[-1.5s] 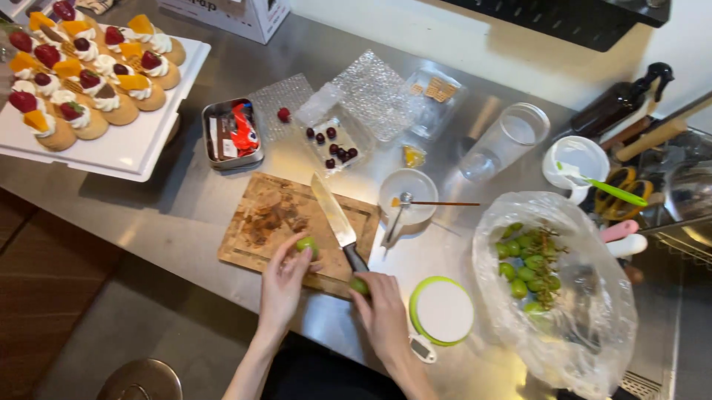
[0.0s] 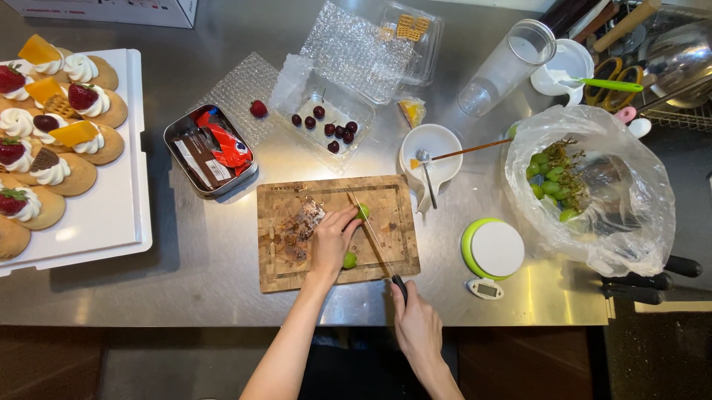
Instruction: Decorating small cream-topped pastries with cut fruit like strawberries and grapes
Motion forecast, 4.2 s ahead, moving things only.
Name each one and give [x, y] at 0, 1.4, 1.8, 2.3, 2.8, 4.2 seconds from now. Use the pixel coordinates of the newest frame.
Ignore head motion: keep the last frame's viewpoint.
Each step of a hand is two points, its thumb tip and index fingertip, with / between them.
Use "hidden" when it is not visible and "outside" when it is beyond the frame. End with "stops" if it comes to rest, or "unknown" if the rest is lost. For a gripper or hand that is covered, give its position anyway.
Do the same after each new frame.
black-handled kitchen knife: [380, 256] [401, 246] [393, 248] [384, 233] [378, 233] [375, 244]
wooden-handled glazing brush: [462, 152] [462, 152] [462, 152] [462, 152] [462, 152] [176, 166]
green grape, later halved: [363, 211] [325, 206] stops
green grape quarter: hidden hidden hidden hidden [325, 204] [104, 242]
left hand: [361, 225]/[359, 213] [382, 220]/[374, 202] [374, 219]/[371, 204] [375, 218]/[370, 204] [336, 213]/[331, 197] [109, 261]/[92, 233]
right hand: [392, 288]/[403, 297] [414, 286]/[421, 298] [407, 287]/[415, 298] [395, 263]/[404, 269] [391, 278]/[404, 275] [80, 134]/[121, 166]

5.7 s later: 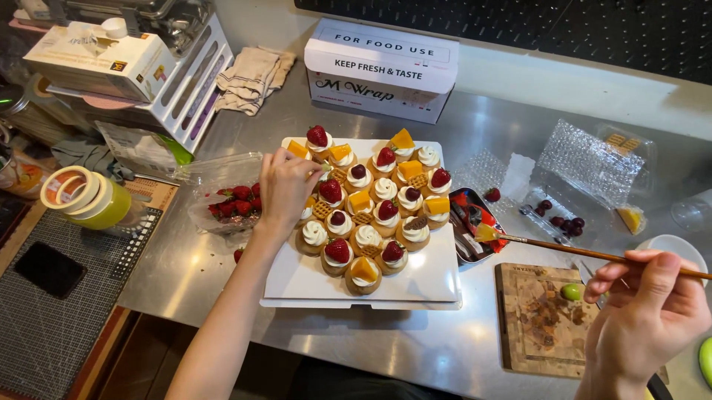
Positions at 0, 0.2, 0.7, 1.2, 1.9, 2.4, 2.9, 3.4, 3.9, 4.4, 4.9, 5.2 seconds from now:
wooden-handled glazing brush: [590, 252] [599, 254] outside outside outside [680, 268] [623, 255] [633, 295] outside outside [700, 274] [699, 271]
green grape, later halved: [572, 292] [572, 292] [572, 292] [572, 292] [572, 292] [572, 292] [572, 292] [572, 292] [572, 292] [572, 292] [581, 292] [629, 285]
green grape quarter: [610, 291] [610, 291] [610, 291] [632, 302] [691, 331] [550, 309] [438, 230] [422, 236] stops
left hand: [324, 175]/[320, 166] [324, 175]/[317, 166] [311, 151]/[301, 135] [618, 308]/[637, 306] [680, 338]/[675, 315] [544, 319]/[544, 297] [442, 246]/[442, 229] [404, 246]/[423, 232] [453, 242]/[455, 212] [613, 338]/[605, 324] [611, 298]/[600, 288] [646, 287]/[631, 274]
right hand: [675, 253]/[631, 259] [680, 256]/[637, 261] outside outside outside outside/[711, 261] [683, 241]/[645, 254] [700, 291]/[659, 297] outside outside outside outside/[711, 273]

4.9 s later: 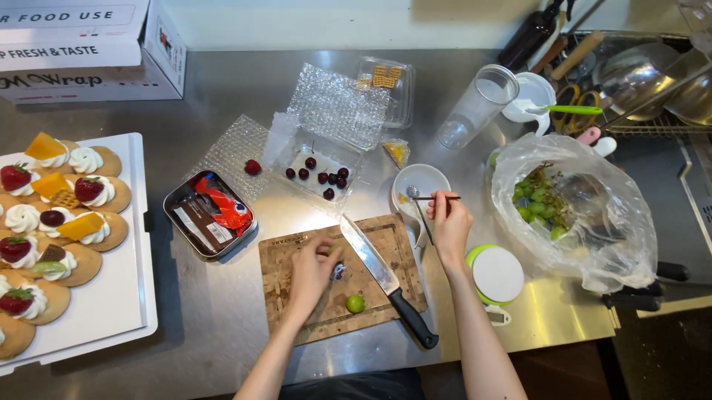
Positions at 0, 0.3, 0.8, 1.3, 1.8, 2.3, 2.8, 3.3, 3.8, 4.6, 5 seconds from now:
wooden-handled glazing brush: [429, 198] [429, 194] [352, 257] [267, 298] [201, 327] [205, 321] [215, 309] [370, 284] [242, 322] [227, 332] [235, 317]
green grape, later halved: [324, 250] [326, 241] [246, 261] [155, 270] [142, 275] [146, 280] [154, 282] [173, 267] [176, 263] [177, 264] [172, 268]
left hand: [339, 251]/[334, 242] [317, 244]/[321, 230] [236, 282]/[234, 252] [136, 295]/[132, 261] [129, 302]/[112, 270] [135, 306]/[116, 279] [134, 307]/[132, 273] [157, 287]/[158, 256] [162, 280]/[164, 249] [170, 282]/[152, 255] [158, 287]/[151, 255]
right hand: [443, 193]/[434, 198] [437, 186]/[433, 195] [407, 251]/[385, 253] [213, 293]/[198, 250] [115, 312]/[116, 281] [93, 313]/[92, 283] [129, 319]/[114, 292] [330, 271]/[318, 259] [178, 292]/[166, 280] [128, 302]/[127, 276] [154, 302]/[135, 282]

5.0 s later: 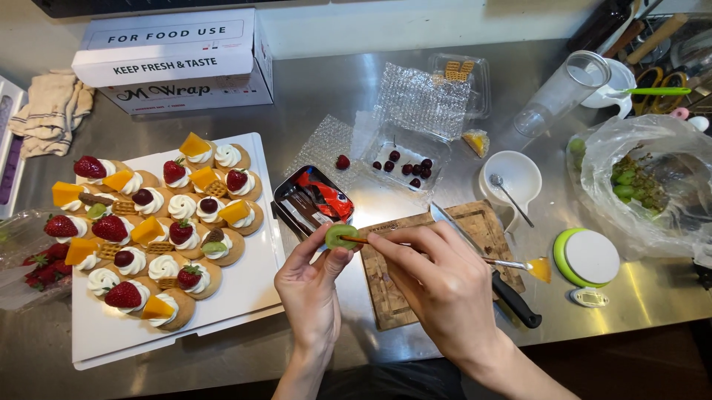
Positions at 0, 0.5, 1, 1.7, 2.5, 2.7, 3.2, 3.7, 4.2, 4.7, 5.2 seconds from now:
wooden-handled glazing brush: [467, 258] [481, 283] [410, 251] [493, 195] [316, 291] [292, 312] [242, 304] [215, 289] [224, 255] [244, 252] [304, 238]
green grape, later halved: [342, 238] [353, 237] [346, 235] [329, 246] [201, 277] [167, 282] [140, 271] [133, 276] [121, 276] [99, 276] outside
left hand: [343, 251]/[326, 226] [355, 251]/[333, 230] [350, 252]/[331, 223] [320, 255]/[327, 238] [209, 289]/[204, 262] [181, 294]/[178, 261] [157, 285]/[157, 254] [129, 280]/[145, 260] [128, 285]/[129, 255] [118, 285]/[119, 255] outside
right hand: [384, 250]/[373, 233] [375, 252]/[374, 231] [410, 254]/[401, 238] [490, 199]/[481, 201] [308, 283]/[316, 292] [268, 323]/[284, 312] [201, 311]/[224, 302] [171, 292]/[195, 288] [199, 240]/[207, 260] [221, 229]/[226, 249] [304, 221]/[298, 238]

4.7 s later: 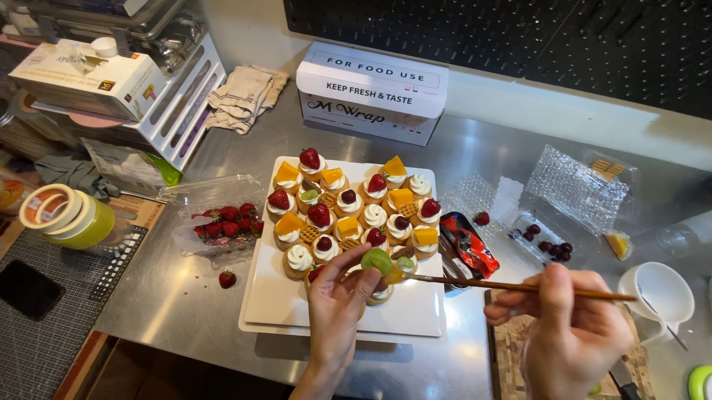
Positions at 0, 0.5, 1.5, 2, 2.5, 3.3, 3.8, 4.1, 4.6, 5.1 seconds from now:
black-handled kitchen knife: [620, 372] [620, 372] [620, 372] [620, 372] [620, 372] outside [711, 379] [703, 385] [670, 371] [684, 363]
wooden-handled glazing brush: [512, 287] [537, 289] [589, 290] outside [703, 319] stops
green grape, later halved: [376, 262] [270, 233] [298, 250] [300, 260] stops
green grape, later halved: [595, 389] [595, 389] [595, 389] [595, 389] [599, 377] [606, 358] [611, 359] [610, 359] [597, 346] [595, 345]
left hand: [376, 274]/[368, 247] [274, 244]/[266, 228] [297, 252]/[290, 244] [463, 350]/[464, 326] [589, 393]/[596, 383] [611, 373]/[610, 357] [610, 372]/[612, 359] [608, 371]/[610, 358] [602, 358]/[600, 343] [612, 366]/[603, 349]
right hand: [554, 265]/[531, 282] [583, 279]/[563, 291] [676, 312]/[639, 306] outside outside outside outside outside outside [653, 381]/[666, 388]

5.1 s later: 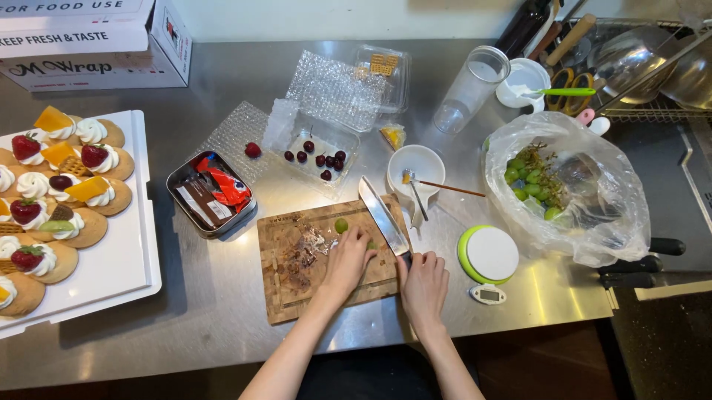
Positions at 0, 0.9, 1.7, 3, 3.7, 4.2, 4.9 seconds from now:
wooden-handled glazing brush: [444, 187] [417, 159] outside [135, 257] [412, 270] [478, 235] [463, 227]
green grape, later halved: [319, 246] [250, 250] [39, 284] [13, 252] [6, 256] stops
green grape half: [342, 226] [342, 226] [342, 226] [342, 226] [342, 226] [346, 216] [358, 216]
left hand: [376, 256]/[370, 243] [228, 259]/[235, 243] outside outside [249, 281]/[260, 268] [349, 221]/[347, 209] [355, 227]/[353, 200]
right hand: [400, 258]/[414, 260] [443, 150]/[425, 159] outside/[2, 289] [153, 262]/[169, 263] [468, 311]/[447, 295] [532, 252]/[502, 248] [534, 240]/[499, 241]

